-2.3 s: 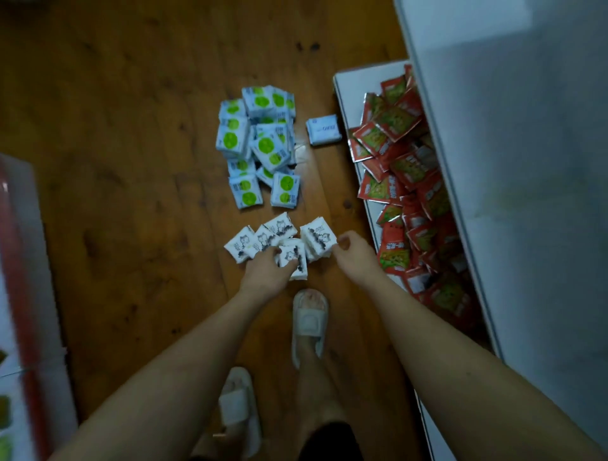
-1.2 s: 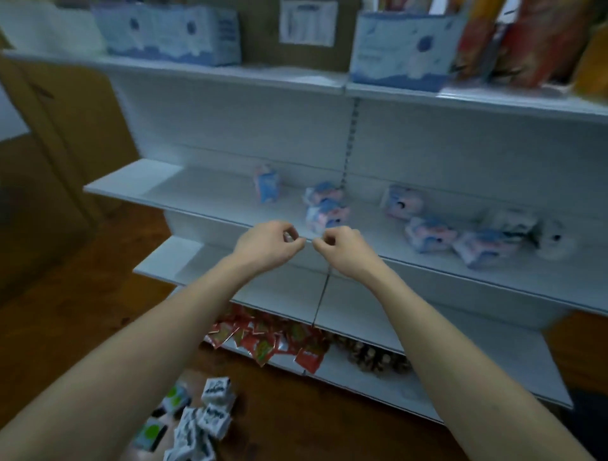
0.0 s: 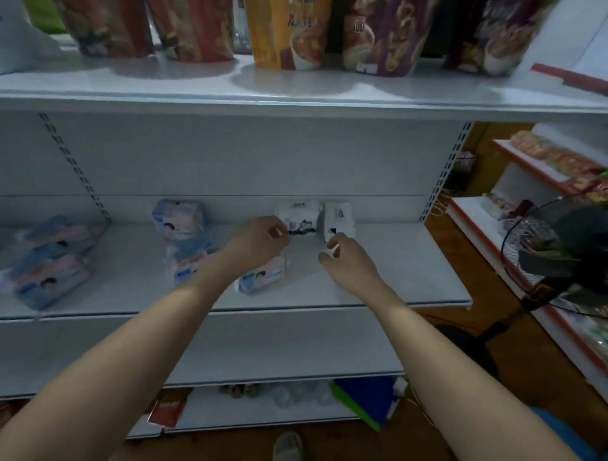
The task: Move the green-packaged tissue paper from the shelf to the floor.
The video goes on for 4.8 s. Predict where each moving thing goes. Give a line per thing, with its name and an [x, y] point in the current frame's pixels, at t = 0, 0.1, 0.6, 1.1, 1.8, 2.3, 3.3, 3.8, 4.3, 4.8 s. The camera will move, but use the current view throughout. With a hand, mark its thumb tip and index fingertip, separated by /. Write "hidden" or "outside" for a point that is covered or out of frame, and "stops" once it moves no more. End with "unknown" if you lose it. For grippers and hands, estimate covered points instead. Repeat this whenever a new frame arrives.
white tissue pack with black print: [298, 218] [298, 218] [308, 216] [312, 214] [88, 396] hidden outside outside outside outside
white tissue pack with black print: [339, 221] [339, 221] [333, 218] [351, 223] [208, 312] outside outside outside outside outside
left hand: [287, 236]/[287, 238] [294, 224]/[292, 219] [310, 230]/[306, 199] [318, 230]/[301, 199] [149, 402]/[33, 393] unknown
right hand: [320, 253]/[328, 247] [327, 237]/[338, 230] [314, 221]/[341, 203] [350, 230]/[362, 212] [221, 333]/[218, 289] outside outside outside outside outside

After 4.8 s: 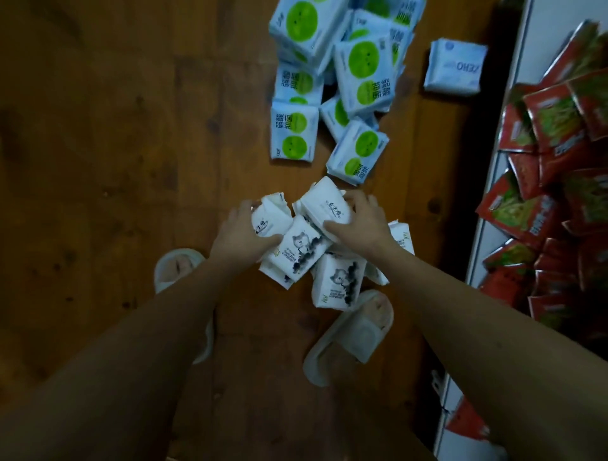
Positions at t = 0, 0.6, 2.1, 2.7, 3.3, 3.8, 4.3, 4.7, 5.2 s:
left hand: [282, 236]/[257, 204] [293, 212]/[252, 162] unknown
right hand: [326, 222]/[343, 197] [394, 196]/[398, 195] unknown

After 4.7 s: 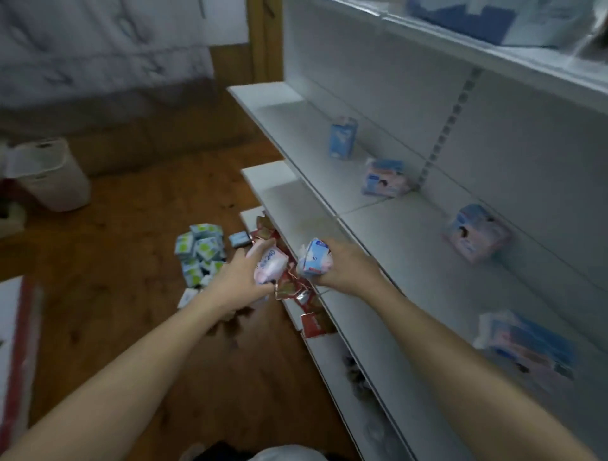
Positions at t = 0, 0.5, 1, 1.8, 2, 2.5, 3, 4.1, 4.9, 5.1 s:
pink and blue tissue pack: [271, 265] [142, 358] [194, 342] [221, 344] stops
pink and blue tissue pack: [315, 258] [202, 328] [230, 338] [238, 335] stops
pink and blue tissue pack: [527, 352] [527, 352] [527, 352] [527, 352] [527, 352] [527, 352] [527, 352] [505, 339] [524, 296] [529, 306]
left hand: [274, 286]/[275, 237] [141, 372]/[141, 331] [200, 345]/[179, 326] [225, 351]/[211, 349] [222, 339]/[211, 339] [209, 295]/[204, 299] [235, 284]/[237, 281] [447, 326]/[451, 323] [501, 255]/[508, 222] [487, 255]/[500, 232]
right hand: [304, 278]/[317, 248] [192, 351]/[210, 317] [223, 346]/[233, 329] [242, 340]/[243, 327] [245, 331]/[248, 326] [230, 293]/[232, 300] [249, 288]/[247, 303] [483, 377]/[520, 345] [529, 279]/[547, 272] [538, 283]/[556, 273]

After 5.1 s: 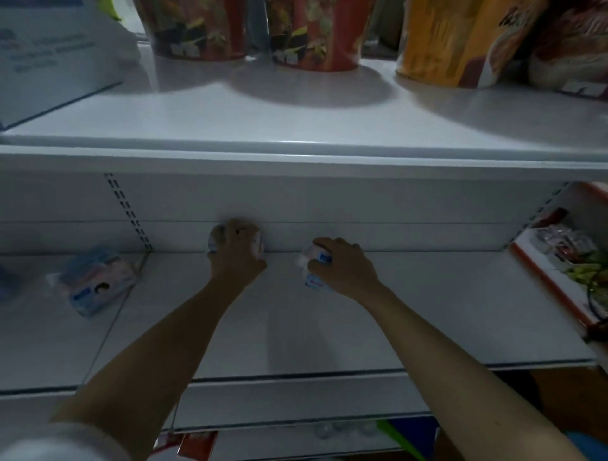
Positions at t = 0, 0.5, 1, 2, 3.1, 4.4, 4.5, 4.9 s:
pink and blue tissue pack: [239, 242] [234, 255] outside outside outside outside stops
pink and blue tissue pack: [316, 265] [291, 272] outside outside outside outside stops
left hand: [265, 262]/[255, 236] [256, 259]/[228, 244] outside outside outside outside outside outside
right hand: [313, 261]/[312, 242] [285, 248]/[289, 242] outside/[241, 423] outside outside outside outside outside

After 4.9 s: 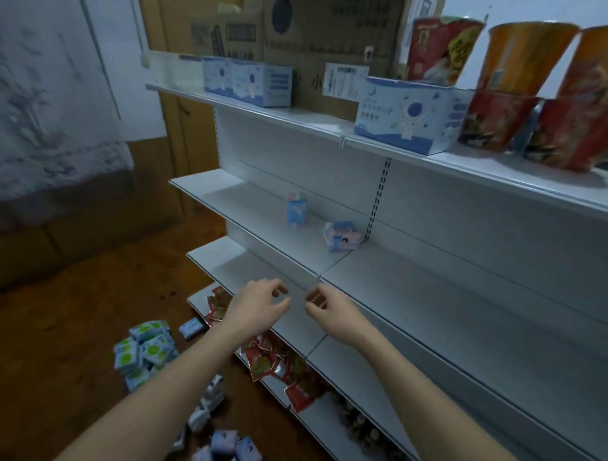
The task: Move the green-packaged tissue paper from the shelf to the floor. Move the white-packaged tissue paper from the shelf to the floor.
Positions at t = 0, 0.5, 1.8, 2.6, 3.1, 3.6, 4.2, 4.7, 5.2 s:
pink and blue tissue pack: [296, 208] [296, 208] [296, 212] [211, 300] [206, 445] outside outside stops
pink and blue tissue pack: [342, 236] [342, 236] [332, 235] [256, 293] [257, 407] outside [239, 446] stops
left hand: [292, 296]/[288, 289] [277, 271]/[276, 265] [297, 218]/[293, 195] [213, 296]/[202, 279] [212, 428]/[186, 426] outside [228, 460]/[205, 457] [219, 426]/[209, 435] [138, 416]/[133, 426]
right hand: [305, 303]/[306, 301] [284, 286]/[285, 292] [327, 242]/[331, 222] [250, 293]/[258, 278] [255, 413]/[263, 397] outside [241, 453]/[246, 439] [239, 414]/[240, 420] [143, 426]/[166, 427]

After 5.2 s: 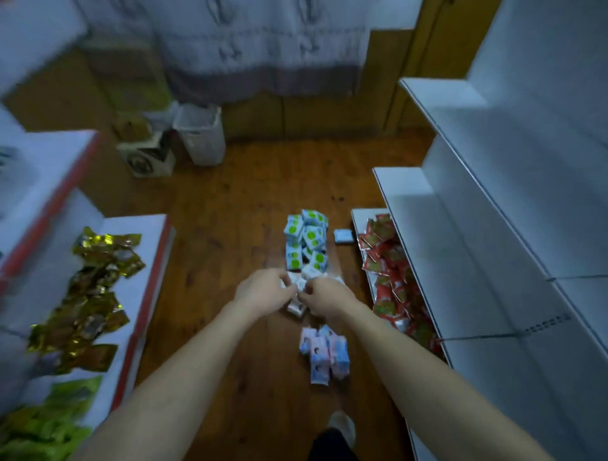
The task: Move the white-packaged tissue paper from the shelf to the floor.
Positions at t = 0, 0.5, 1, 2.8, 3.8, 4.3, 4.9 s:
tissue pack with green circles: [313, 218] [313, 218] [313, 218] [313, 218] [323, 145] [363, 80] [397, 41]
tissue pack with green circles: [294, 226] [294, 226] [294, 226] [294, 226] [313, 164] [359, 99] [396, 54]
left hand: [297, 284]/[290, 288] [219, 140]/[215, 144] [207, 86]/[204, 88] [295, 198]/[312, 199] [328, 140]/[330, 138] [358, 72]/[366, 69] [389, 36]/[394, 24]
right hand: [297, 294]/[312, 308] [223, 149]/[233, 156] [220, 94]/[226, 102] [290, 205]/[304, 209] [326, 155]/[323, 180] [369, 92]/[367, 97] [394, 50]/[401, 51]

